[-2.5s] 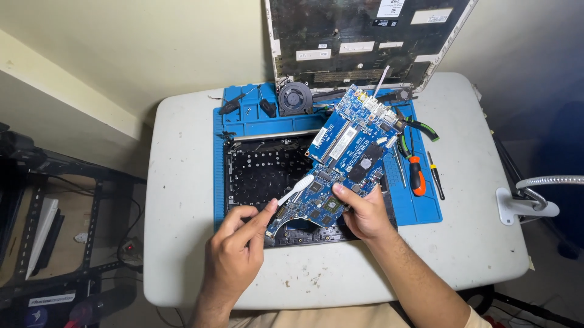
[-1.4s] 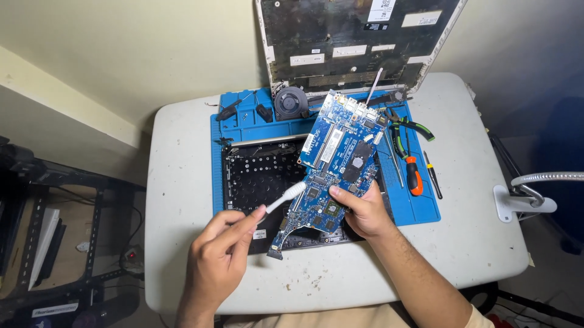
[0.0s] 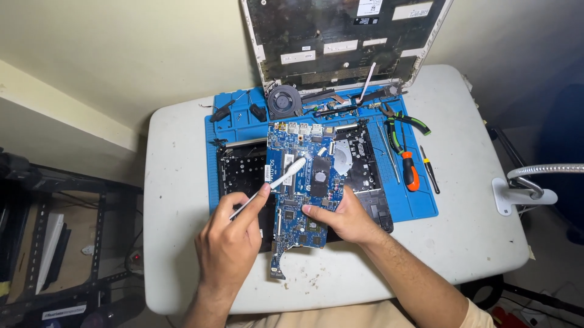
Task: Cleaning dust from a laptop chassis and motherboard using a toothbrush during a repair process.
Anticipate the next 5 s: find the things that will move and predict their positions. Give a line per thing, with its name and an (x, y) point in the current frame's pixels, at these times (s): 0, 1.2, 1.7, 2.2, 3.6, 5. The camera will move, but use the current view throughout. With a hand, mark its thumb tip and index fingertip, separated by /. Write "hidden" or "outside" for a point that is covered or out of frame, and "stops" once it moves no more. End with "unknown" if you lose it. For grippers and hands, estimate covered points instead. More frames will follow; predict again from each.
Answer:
blue laptop motherboard: (301, 187) (277, 218) (257, 233) (276, 196) (309, 173) (321, 162)
white and black toothbrush: (270, 188) (188, 169) (23, 283) (160, 269) (272, 220) (245, 237)
left hand: (242, 207)/(266, 187) (227, 206)/(220, 185) (170, 246)/(162, 244) (223, 220)/(223, 226) (254, 219)/(269, 220) (223, 236)/(235, 234)
right hand: (304, 208)/(303, 189) (301, 241)/(295, 230) (309, 238)/(285, 202) (273, 243)/(284, 197) (313, 196)/(303, 196) (320, 194)/(311, 194)

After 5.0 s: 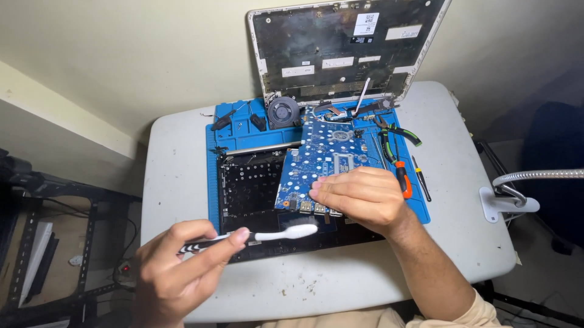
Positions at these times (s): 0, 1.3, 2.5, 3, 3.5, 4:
blue laptop motherboard: (324, 166) (321, 172) (325, 173) (346, 178) (347, 184) (344, 187)
white and black toothbrush: (251, 237) (256, 246) (303, 271) (328, 254) (291, 230) (314, 232)
left hand: (230, 236)/(242, 234) (239, 246)/(250, 243) (282, 231)/(277, 220) (338, 277)/(315, 232) (275, 245)/(287, 229) (292, 254)/(314, 231)
right hand: (323, 195)/(313, 196) (311, 211)/(305, 213) (346, 216)/(335, 165) (399, 177)/(334, 139) (387, 164)/(330, 139) (386, 175)/(328, 144)

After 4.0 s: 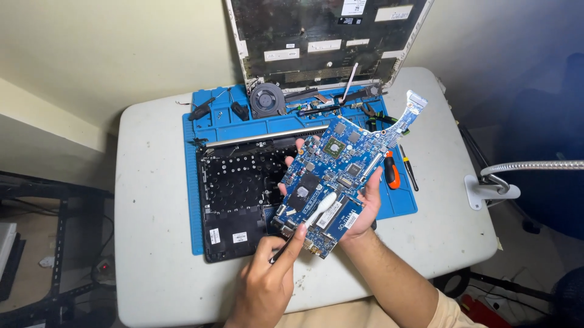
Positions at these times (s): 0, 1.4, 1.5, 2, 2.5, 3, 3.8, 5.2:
blue laptop motherboard: (334, 182) (320, 198) (319, 200) (304, 216) (301, 220) (301, 220) (301, 224) (337, 183)
white and black toothbrush: (303, 230) (245, 197) (250, 204) (235, 189) (274, 188) (273, 179) (271, 143) (300, 206)
left hand: (281, 253)/(303, 229) (211, 204)/(242, 198) (213, 212)/(247, 204) (200, 197)/(232, 189) (239, 190)/(275, 190) (244, 182)/(273, 180) (235, 147)/(269, 143) (273, 220)/(300, 208)
right hand: (379, 169)/(316, 136) (357, 168)/(287, 162) (357, 167)/(297, 155) (334, 180)/(272, 185) (329, 182)/(268, 192) (327, 182)/(267, 189) (329, 185)/(262, 197) (378, 154)/(319, 135)

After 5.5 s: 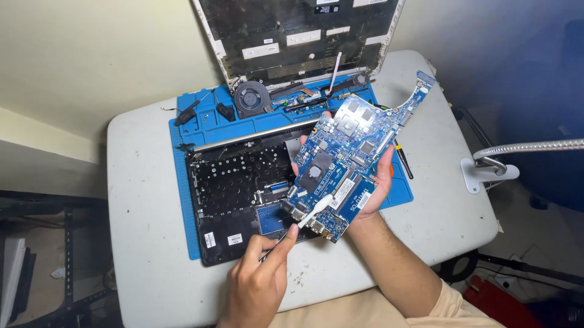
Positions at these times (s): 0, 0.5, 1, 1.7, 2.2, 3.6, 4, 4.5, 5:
blue laptop motherboard: (343, 167) (343, 163) (322, 171) (321, 173) (319, 176) (317, 173) (319, 171) (321, 169) (331, 168)
white and black toothbrush: (296, 228) (267, 240) (268, 227) (253, 223) (271, 232) (286, 236) (302, 242) (296, 234) (300, 227)
left hand: (277, 249)/(294, 229) (237, 255)/(263, 240) (231, 227)/(268, 225) (210, 227)/(252, 223) (234, 241)/(269, 231) (247, 246)/(284, 235) (270, 246)/(302, 242) (254, 242)/(295, 230) (261, 246)/(297, 227)
right hand: (393, 146)/(339, 114) (388, 142)/(331, 113) (360, 144)/(301, 131) (356, 137)/(297, 131) (353, 140)/(291, 134) (356, 140)/(293, 132) (357, 140)/(295, 130) (360, 140)/(297, 135) (377, 144)/(316, 122)

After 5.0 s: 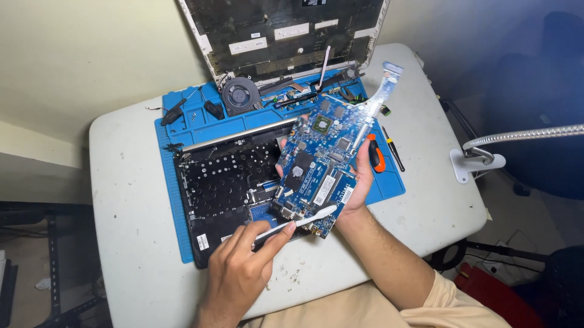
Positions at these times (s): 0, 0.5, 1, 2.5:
white and black toothbrush: (294, 225) (298, 228) (304, 217) (292, 213)
left hand: (256, 246)/(292, 225) (280, 244)/(297, 229) (291, 236)/(304, 219) (287, 233)/(291, 212)
right hand: (369, 138)/(307, 118) (373, 142)/(318, 111) stops

